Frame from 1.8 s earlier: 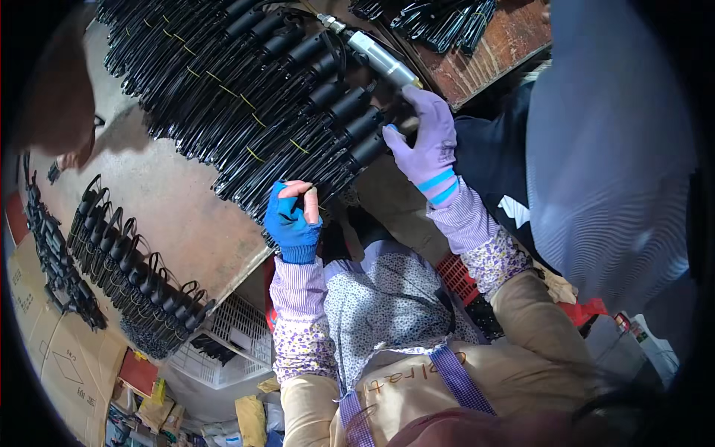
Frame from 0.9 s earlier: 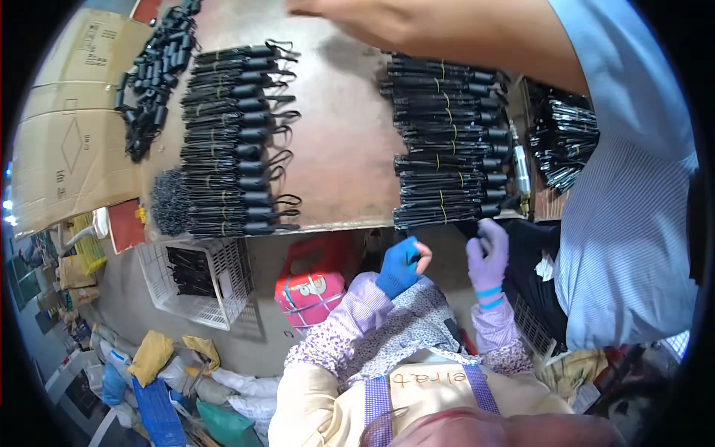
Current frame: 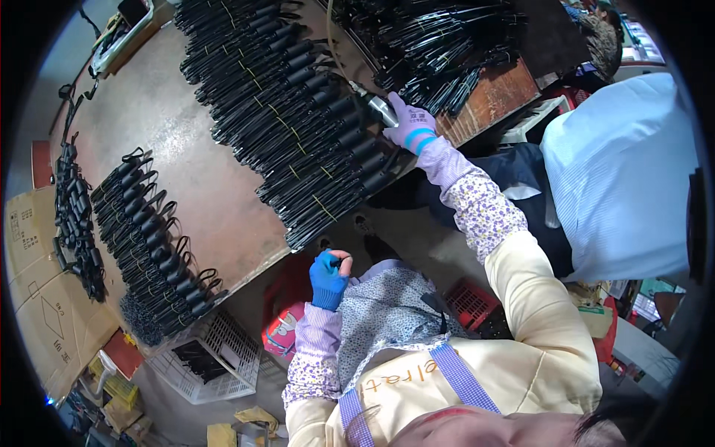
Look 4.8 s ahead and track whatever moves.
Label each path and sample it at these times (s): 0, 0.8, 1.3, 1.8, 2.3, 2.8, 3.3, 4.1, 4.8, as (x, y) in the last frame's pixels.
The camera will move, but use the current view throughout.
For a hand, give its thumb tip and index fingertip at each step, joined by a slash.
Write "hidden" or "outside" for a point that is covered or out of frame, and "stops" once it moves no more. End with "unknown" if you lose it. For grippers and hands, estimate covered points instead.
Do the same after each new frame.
silver pneumatic screwdriver with air hose: (387, 114) (456, 147) (473, 153) (433, 137) (415, 138) (411, 150) (398, 150) (392, 155) (420, 128)
left hand: (347, 262)/(346, 260) (370, 220)/(370, 218) (380, 169)/(379, 166) (379, 169)/(378, 165) (379, 174)/(378, 165) (371, 183)/(368, 174) (369, 183)/(366, 176) (369, 185)/(365, 177) (375, 178)/(371, 169)
right hand: (391, 134)/(395, 101) (456, 149)/(423, 116) (457, 174)/(445, 140) (405, 141)/(402, 126) (387, 141)/(385, 128) (380, 148)/(380, 136) (369, 150)/(369, 139) (367, 153)/(366, 144) (389, 130)/(385, 115)

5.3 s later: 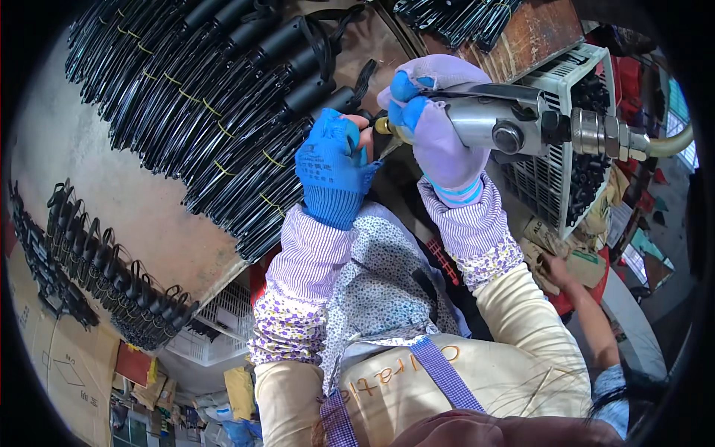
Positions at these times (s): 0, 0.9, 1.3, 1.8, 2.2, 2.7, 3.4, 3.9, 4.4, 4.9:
silver pneumatic screwdriver with air hose: (480, 123) (468, 134) (450, 164) (441, 167) (432, 167) (423, 166) (478, 122) (492, 57) (442, 47) (423, 54)
left hand: (367, 134)/(364, 127) (352, 144)/(350, 137) (343, 152)/(338, 145) (344, 156)/(338, 149) (348, 156)/(342, 147) (346, 165)/(340, 156) (345, 167)/(341, 153) (345, 109)/(343, 97) (462, 76)/(473, 19) (454, 77)/(474, 33)
right hand: (412, 108)/(404, 73) (398, 124)/(391, 93) (374, 145)/(373, 120) (365, 152)/(371, 132) (366, 155)/(364, 132) (358, 156)/(351, 135) (407, 104)/(392, 76) (412, 57)/(408, 22) (417, 70)/(415, 40) (412, 87)/(415, 42)

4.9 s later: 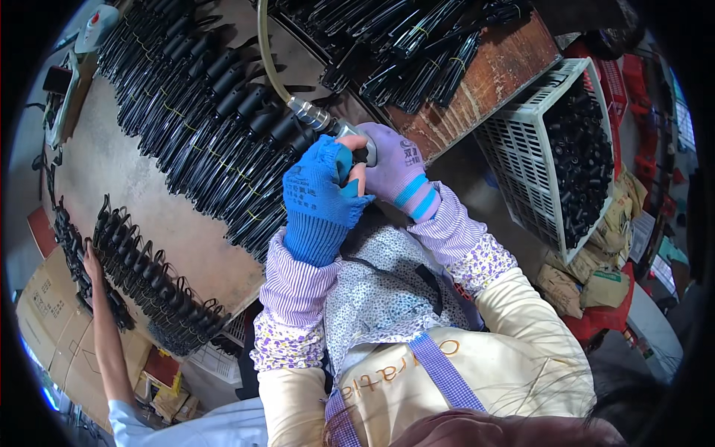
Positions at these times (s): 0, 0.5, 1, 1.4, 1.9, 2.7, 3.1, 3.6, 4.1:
silver pneumatic screwdriver with air hose: (360, 145) (358, 145) (345, 152) (407, 150) (382, 162) (340, 192) (330, 210) (329, 201) (332, 172)
left hand: (355, 172)/(362, 144) (353, 166)/(359, 138) (333, 168)/(339, 143) (321, 175)/(319, 160) (328, 176)/(330, 162) (309, 191)/(306, 185) (308, 192)/(306, 186) (307, 196)/(306, 188) (303, 169)/(298, 159)
right hand: (353, 169)/(355, 137) (351, 167)/(351, 142) (338, 173)/(343, 152) (360, 155)/(356, 129) (345, 159)/(338, 135) (306, 188)/(305, 167) (298, 200)/(296, 183) (300, 192)/(299, 174) (298, 167)/(290, 144)

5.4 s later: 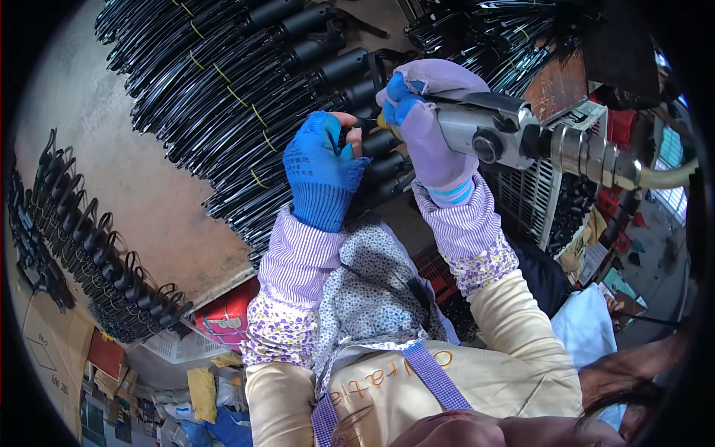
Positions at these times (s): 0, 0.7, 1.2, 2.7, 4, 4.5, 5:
silver pneumatic screwdriver with air hose: (469, 129) (451, 125) (442, 128) (495, 90) (509, 80) (486, 83) (459, 83)
left hand: (357, 136)/(349, 124) (355, 142)/(350, 132) (355, 146)/(353, 133) (372, 92)/(377, 81) (374, 86)/(374, 70) (363, 87)/(361, 78) (364, 91)/(363, 82)
right hand: (403, 104)/(408, 66) (383, 104)/(387, 80) (374, 105)/(380, 80) (444, 67)/(448, 42) (447, 50)/(444, 23) (415, 55)/(418, 28) (399, 58)/(399, 36)

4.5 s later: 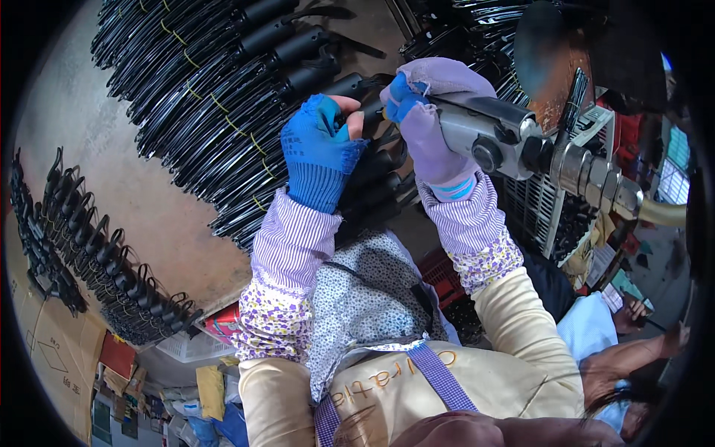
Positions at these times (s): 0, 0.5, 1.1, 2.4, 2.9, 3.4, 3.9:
silver pneumatic screwdriver with air hose: (471, 131) (446, 129) (485, 79) (421, 78) (455, 58) (432, 15) (412, 7)
left hand: (357, 122)/(354, 112) (357, 125)/(357, 116) (359, 91)/(362, 70) (334, 106)/(328, 96) (333, 105)/(329, 91) (293, 80)/(288, 56) (316, 90)/(322, 54)
right hand: (399, 104)/(404, 72) (385, 103)/(384, 81) (402, 57)/(408, 16) (341, 59)/(338, 36) (380, 45)/(372, 18) (336, 9)/outside outside

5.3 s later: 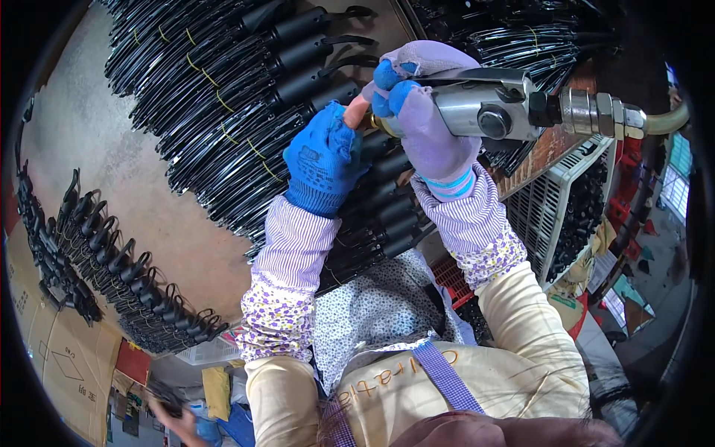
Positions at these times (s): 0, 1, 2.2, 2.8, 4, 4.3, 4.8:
silver pneumatic screwdriver with air hose: (469, 108) (430, 147) (450, 124) (475, 89) (430, 111) (418, 116) (391, 126)
left hand: (354, 126)/(369, 97) (337, 140)/(337, 123) (323, 155)/(321, 146) (352, 104)/(358, 77) (313, 117)/(310, 104) (315, 114)/(307, 102) (316, 116)/(311, 114)
right hand: (393, 99)/(392, 57) (348, 118)/(349, 103) (357, 125)/(348, 90) (390, 72)/(395, 29) (342, 88)/(339, 60) (328, 93)/(327, 66) (313, 99)/(310, 83)

